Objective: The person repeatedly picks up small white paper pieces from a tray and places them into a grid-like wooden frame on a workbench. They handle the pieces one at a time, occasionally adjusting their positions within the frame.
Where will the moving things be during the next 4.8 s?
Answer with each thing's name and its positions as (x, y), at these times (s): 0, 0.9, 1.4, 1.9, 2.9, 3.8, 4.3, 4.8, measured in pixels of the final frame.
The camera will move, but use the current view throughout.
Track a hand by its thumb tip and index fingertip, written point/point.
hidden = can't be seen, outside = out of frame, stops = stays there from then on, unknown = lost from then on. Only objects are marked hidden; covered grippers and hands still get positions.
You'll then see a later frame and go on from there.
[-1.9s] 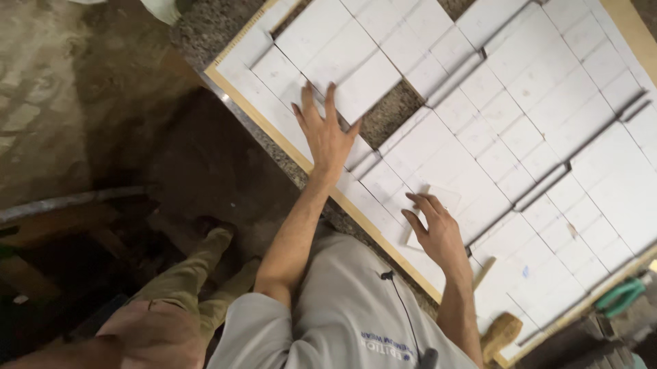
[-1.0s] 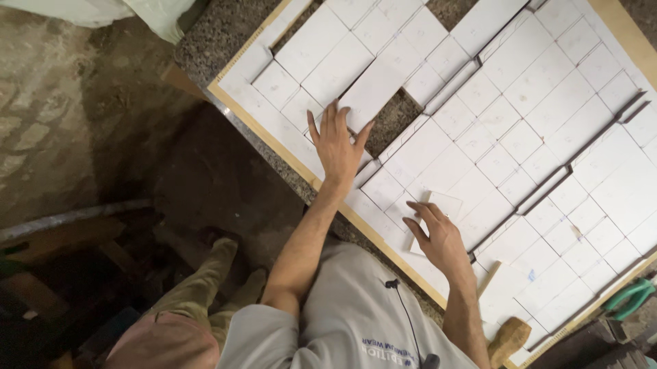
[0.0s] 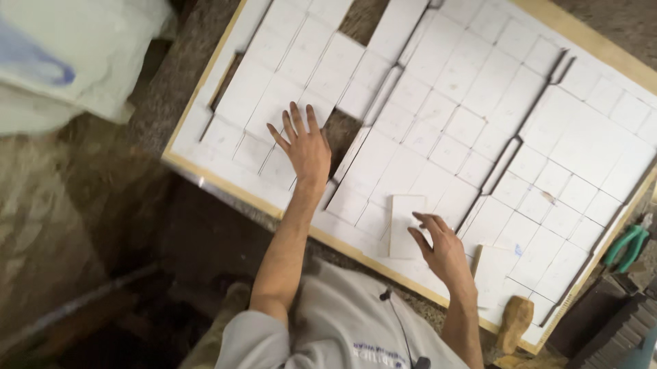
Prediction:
white rectangular tile: (312, 116) (308, 128) (306, 135) stops
white rectangular tile: (495, 277) (495, 277) (498, 275) (482, 283) (429, 242) (407, 212) (383, 231) (392, 243)
left hand: (322, 131)/(307, 109) (388, 28)/(379, 28) (383, 220)/(391, 187) (388, 231)/(401, 196) (401, 214)/(401, 183) (379, 199)/(394, 188) (381, 205)/(396, 203) (379, 264)/(386, 216)
right hand: (410, 230)/(415, 216) (419, 238)/(423, 223) (466, 280)/(480, 275) (444, 295)/(499, 299) (415, 276)/(434, 249) (401, 248)/(434, 220) (412, 244)/(425, 219) (421, 251)/(432, 230)

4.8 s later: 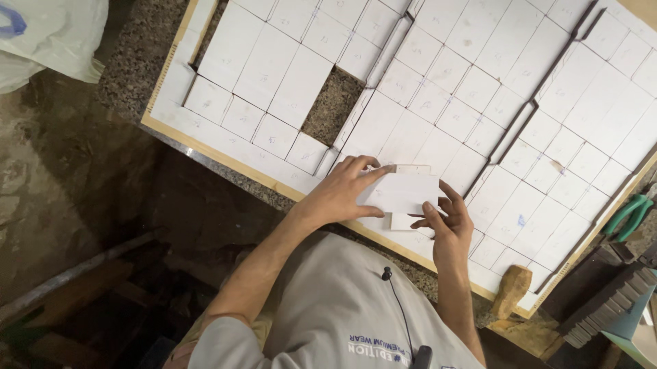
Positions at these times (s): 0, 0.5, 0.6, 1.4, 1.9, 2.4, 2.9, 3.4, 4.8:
white rectangular tile: (398, 194) (398, 200) (397, 203) (330, 133) (330, 121) (295, 104) (321, 71) (338, 88) (332, 84)
white rectangular tile: (409, 217) (409, 217) (409, 217) (409, 217) (409, 217) (409, 217) (409, 217) (409, 217) (389, 175)
left hand: (382, 217)/(391, 167) (380, 229)/(381, 181) (382, 231)/(382, 184) (329, 169)/(306, 125) (327, 151)/(298, 110) (305, 134)/(259, 101) (335, 98)/(290, 72) (345, 117)/(320, 96) (362, 164)/(351, 145)
right hand: (427, 204)/(439, 182) (446, 205)/(449, 200) (449, 203)/(451, 197) (449, 196)/(453, 186) (434, 196)/(441, 183) (432, 195)/(439, 184) (423, 199)/(427, 188) (421, 198)/(425, 187) (390, 213)/(427, 185)

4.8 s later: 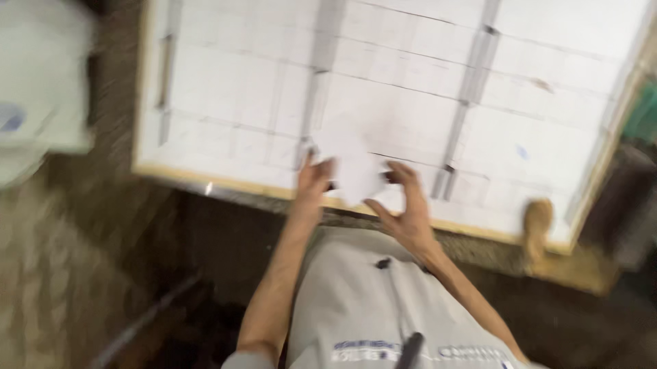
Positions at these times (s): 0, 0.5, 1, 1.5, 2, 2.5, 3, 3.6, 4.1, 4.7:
white rectangular tile: (351, 164) (362, 161) (353, 151) (340, 140) (322, 112) (319, 108) (319, 109) (315, 111) (310, 111) (308, 113)
left hand: (328, 162)/(315, 147) (342, 164)/(336, 135) (322, 168)/(304, 124) (309, 153)/(297, 107) (294, 130)/(276, 73) (293, 129)/(277, 66) (294, 130)/(280, 62) (288, 125)/(284, 50) (283, 125)/(281, 50) (282, 124)/(285, 53)
right hand: (367, 199)/(390, 159) (380, 204)/(387, 175) (394, 184)/(392, 158) (390, 150)/(387, 131) (378, 120)/(374, 105) (377, 121)/(373, 106) (377, 125)/(372, 110) (372, 125)/(367, 112) (364, 127)/(362, 112) (364, 127)/(359, 112)

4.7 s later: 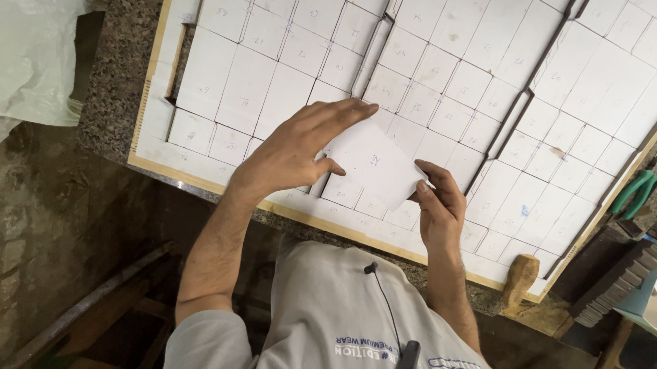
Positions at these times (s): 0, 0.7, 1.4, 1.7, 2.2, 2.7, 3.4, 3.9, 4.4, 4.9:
white rectangular tile: (374, 162) outside outside outside outside outside outside outside outside hidden
left hand: (344, 169)/(376, 106) outside outside outside outside outside outside outside outside (450, 150)/(456, 138)
right hand: (423, 183)/(419, 164) (407, 171)/(408, 159) (406, 169)/(402, 161) (405, 169)/(401, 161) (404, 170)/(402, 162) (405, 175)/(405, 166) (395, 172)/(395, 163) (412, 188)/(414, 178) (455, 231)/(456, 221) outside

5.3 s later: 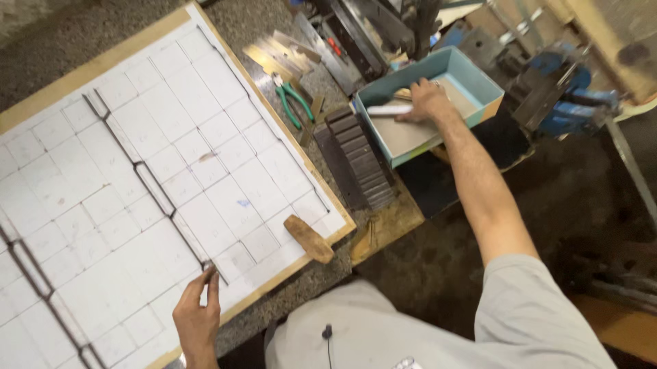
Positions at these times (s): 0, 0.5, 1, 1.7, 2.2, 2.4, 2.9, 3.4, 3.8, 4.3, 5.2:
narrow white-faced wooden strip: (390, 110) (339, 162) (223, 282) outside outside outside outside outside hidden hidden outside
narrow white-faced wooden strip: (413, 94) (340, 129) (251, 217) (138, 311) outside outside outside outside outside outside (34, 329)
left hand: (215, 276)/(211, 268) (229, 279)/(222, 269) (243, 291)/(219, 281) outside outside outside outside outside outside outside outside
right hand: (399, 118)/(413, 87) (344, 155)/(329, 145) (256, 232)/(243, 227) (136, 330)/(125, 311) outside outside outside outside/(2, 358) outside outside (6, 332)/(3, 320)

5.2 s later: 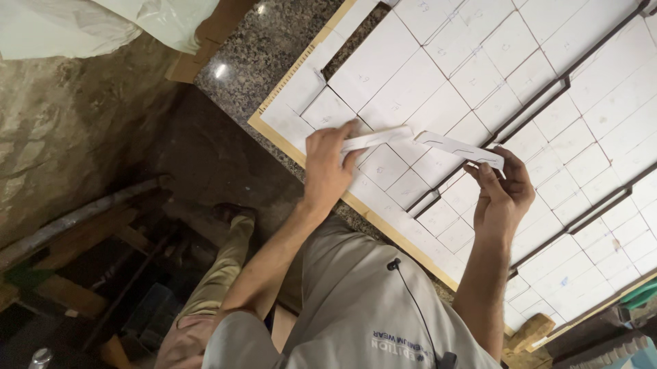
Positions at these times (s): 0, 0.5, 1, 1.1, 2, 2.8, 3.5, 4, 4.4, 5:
narrow white-faced wooden strip: (459, 150) (453, 155) (423, 167) (423, 166) (426, 175) (424, 180) (407, 181) (404, 179) (405, 177) (432, 168)
left hand: (361, 152)/(354, 122) (358, 150)/(344, 117) (363, 147)/(347, 115) (365, 151)/(349, 115) (359, 152)/(351, 113) (363, 156)/(353, 111) (362, 154)/(349, 103) (362, 156)/(353, 105) (361, 157)/(360, 114) (352, 162)/(354, 146)
right hand: (487, 163)/(494, 148) (482, 168)/(487, 154) (450, 175)/(456, 159) (453, 175)/(459, 159) (456, 184)/(462, 164) (452, 187)/(457, 167) (442, 194)/(450, 179) (439, 194)/(448, 177) (440, 192)/(450, 175) (463, 186)/(473, 169)

